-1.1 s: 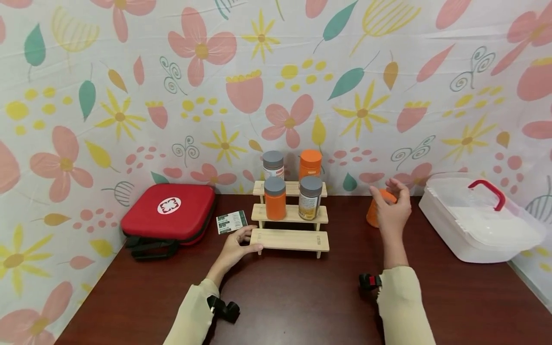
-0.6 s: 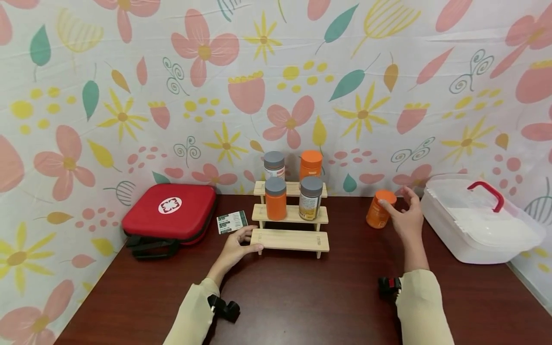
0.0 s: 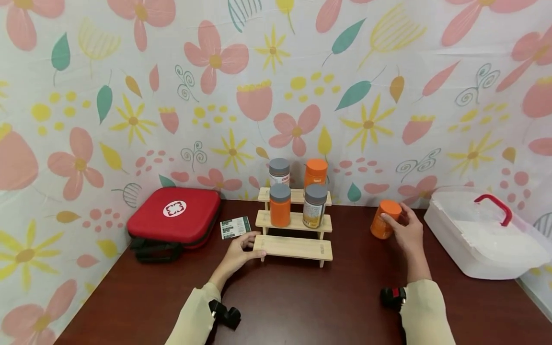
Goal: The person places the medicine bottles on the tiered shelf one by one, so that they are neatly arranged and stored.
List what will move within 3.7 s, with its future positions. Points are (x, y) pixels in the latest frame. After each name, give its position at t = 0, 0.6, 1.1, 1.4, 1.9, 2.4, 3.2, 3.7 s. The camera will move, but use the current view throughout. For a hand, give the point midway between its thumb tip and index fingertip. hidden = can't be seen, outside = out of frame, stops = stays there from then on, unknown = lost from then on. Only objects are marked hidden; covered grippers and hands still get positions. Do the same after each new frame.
orange medicine bottle with orange cap: (386, 219) (386, 220) (388, 218) (389, 212) (382, 202) (348, 209) (301, 229) (281, 237)
right hand: (403, 207) (402, 207) (403, 206) (404, 200) (398, 191) (362, 196) (309, 215) (290, 226)

